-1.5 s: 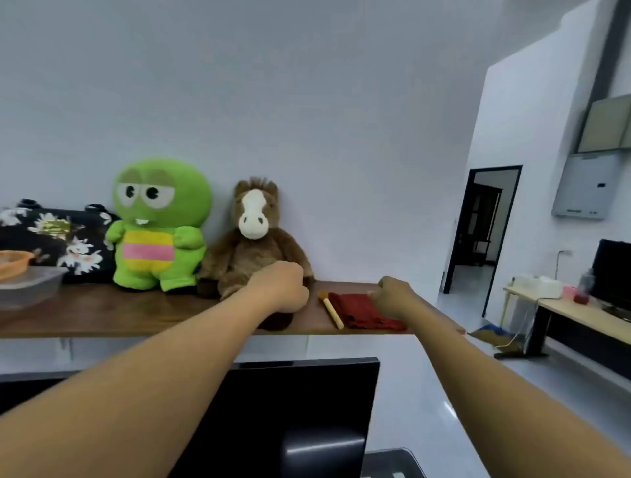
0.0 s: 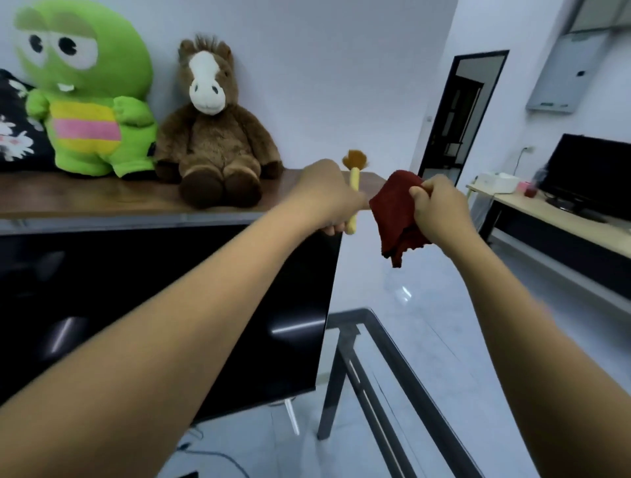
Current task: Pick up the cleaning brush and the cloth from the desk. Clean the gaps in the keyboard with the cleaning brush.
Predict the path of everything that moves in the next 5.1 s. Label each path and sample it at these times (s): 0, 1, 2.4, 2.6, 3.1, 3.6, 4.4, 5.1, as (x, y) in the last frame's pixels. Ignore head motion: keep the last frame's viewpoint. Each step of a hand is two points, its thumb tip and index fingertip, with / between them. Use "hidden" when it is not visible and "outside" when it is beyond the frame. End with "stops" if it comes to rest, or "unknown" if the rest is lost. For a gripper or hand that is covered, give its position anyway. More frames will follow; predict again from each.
small cleaning brush with yellow handle: (354, 189) outside (165, 464) outside outside outside outside outside
dark red cloth: (398, 215) outside outside stops
left hand: (354, 195)/(349, 217) outside outside outside outside outside outside outside
right hand: (416, 182)/(418, 188) (362, 473)/(364, 472) outside/(174, 476) outside outside outside outside outside

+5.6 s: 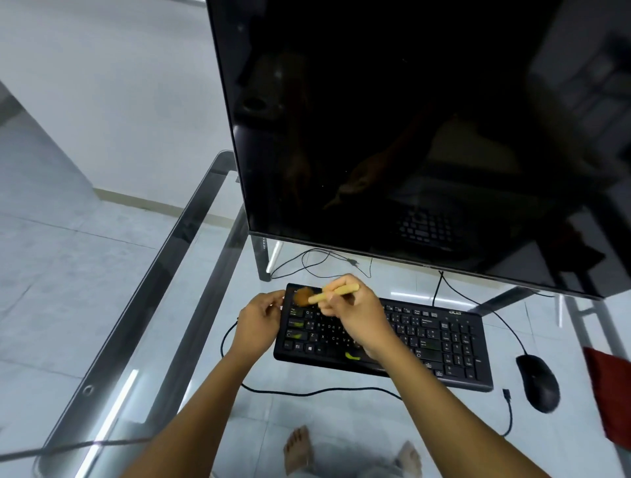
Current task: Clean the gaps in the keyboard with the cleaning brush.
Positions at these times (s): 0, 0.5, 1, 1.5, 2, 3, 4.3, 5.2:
small cleaning brush with yellow handle: (325, 295) (338, 335) (325, 353) (363, 313) (347, 303) (395, 322) (395, 323) (425, 349)
left hand: (274, 306)/(291, 294) (282, 306)/(289, 296) (282, 305)/(288, 298) (282, 305)/(289, 299) (280, 306)/(287, 301) (329, 308)/(334, 284) (356, 315)/(367, 279) (378, 311)/(390, 283)
right hand: (338, 293)/(333, 296) (348, 333)/(340, 336) (327, 350)/(321, 356) (368, 310)/(363, 314) (360, 296)/(356, 298) (407, 318)/(401, 320) (400, 315)/(397, 319) (435, 342)/(428, 347)

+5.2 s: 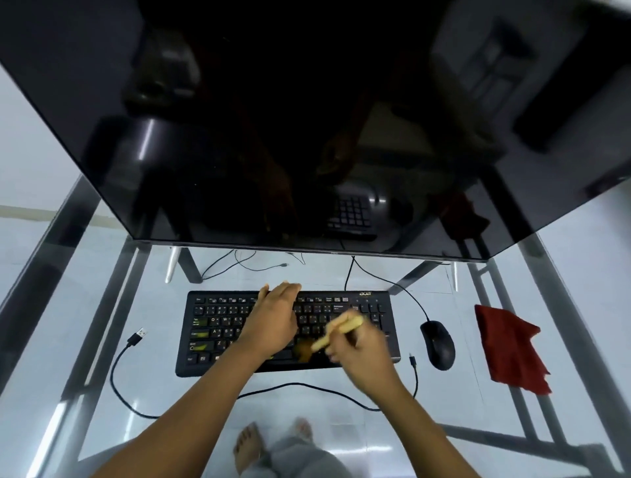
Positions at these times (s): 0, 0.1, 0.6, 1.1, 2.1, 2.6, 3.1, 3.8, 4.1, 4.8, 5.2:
small cleaning brush with yellow handle: (328, 338) (330, 342) (376, 298) (405, 301) (418, 334) (415, 313) (411, 303) (403, 322) (405, 295) (356, 298) (339, 334)
left hand: (288, 306)/(298, 275) (291, 308)/(298, 277) (335, 326)/(321, 283) (324, 313)/(320, 283) (336, 316)/(329, 286) (345, 325)/(330, 285) (341, 316)/(325, 284) (334, 320)/(320, 286) (340, 342)/(318, 289) (301, 319)/(293, 290) (250, 311)/(241, 285)
right hand: (337, 330)/(331, 335) (337, 331)/(330, 341) (382, 299)/(376, 300) (407, 302)/(403, 302) (417, 335)/(415, 336) (417, 310)/(415, 313) (416, 305)/(411, 305) (409, 316)/(404, 320) (405, 295)/(403, 295) (354, 305)/(346, 302) (338, 347)/(329, 346)

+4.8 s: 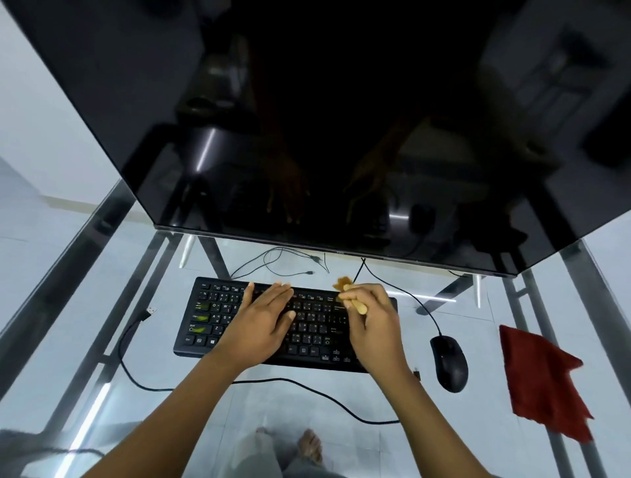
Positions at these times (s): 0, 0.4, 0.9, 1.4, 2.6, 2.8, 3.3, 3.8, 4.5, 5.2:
small cleaning brush with yellow handle: (351, 296) (327, 329) (295, 319) (270, 310) (225, 272) (228, 266) (232, 329) (248, 311) (238, 258) (262, 285)
left hand: (294, 312)/(293, 285) (243, 298)/(241, 274) (191, 307)/(188, 288) (185, 314)/(187, 292) (186, 303)/(190, 280) stops
right hand: (348, 303)/(339, 299) (324, 343)/(314, 341) (304, 316)/(297, 315) (280, 303)/(274, 301) (236, 266)/(230, 265) (234, 264)/(229, 262) (230, 344)/(220, 342) (254, 309)/(246, 307) (240, 258)/(229, 255) (265, 287)/(252, 286)

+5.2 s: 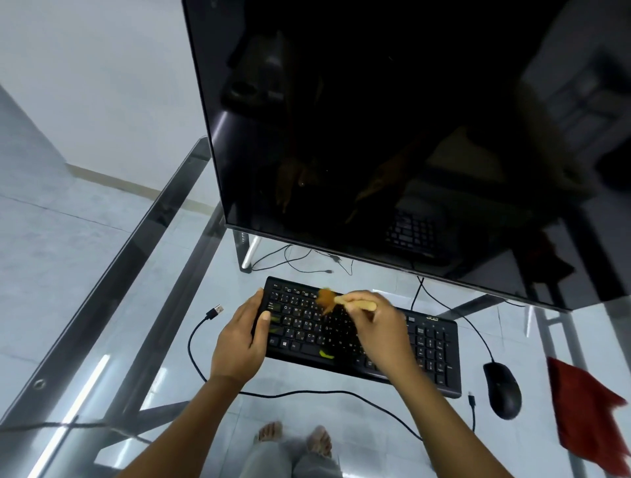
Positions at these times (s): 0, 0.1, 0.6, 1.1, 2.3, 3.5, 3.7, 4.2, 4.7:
small cleaning brush with yellow handle: (346, 302) (341, 306) (322, 294) (360, 310) (397, 312) (386, 322) (401, 319) (431, 324) (465, 340)
left hand: (265, 314)/(264, 288) (266, 313)/(265, 287) (267, 313)/(265, 287) (268, 312)/(266, 287) (352, 360)/(333, 302) (365, 369)/(346, 294) (381, 363)/(359, 288) (400, 377)/(382, 301) (411, 377)/(394, 303)
right hand: (347, 303)/(337, 302) (347, 302)/(339, 301) (329, 297)/(319, 291) (366, 305)/(361, 305) (395, 317)/(388, 312) (395, 313)/(386, 316) (409, 309)/(401, 314) (437, 318)/(430, 320) (476, 330)/(469, 335)

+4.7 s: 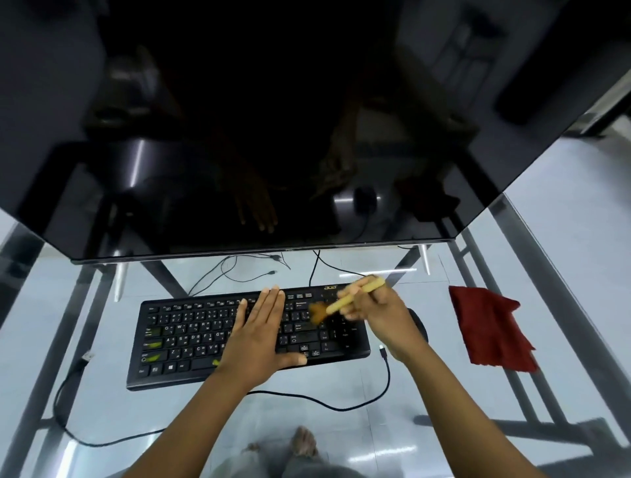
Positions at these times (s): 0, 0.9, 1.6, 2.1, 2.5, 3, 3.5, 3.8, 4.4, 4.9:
small cleaning brush with yellow handle: (346, 300) (373, 315) (328, 295) (292, 309) (285, 344) (284, 298) (244, 305) (236, 297) (209, 295) (176, 283)
left hand: (310, 353)/(280, 286) (309, 357)/(280, 288) (310, 353)/(274, 289) (287, 353)/(242, 305) (265, 370)/(220, 315) (235, 354)/(181, 310) (187, 366)/(134, 319) (191, 370)/(131, 321) (188, 375)/(124, 323) (187, 375)/(125, 324)
right hand: (352, 286)/(349, 293) (373, 302)/(371, 310) (334, 287)/(330, 290) (295, 293)/(293, 300) (280, 336)/(280, 344) (286, 295)/(278, 298) (244, 297)/(239, 304) (237, 296)/(231, 299) (211, 288)/(206, 294) (174, 280)/(164, 286)

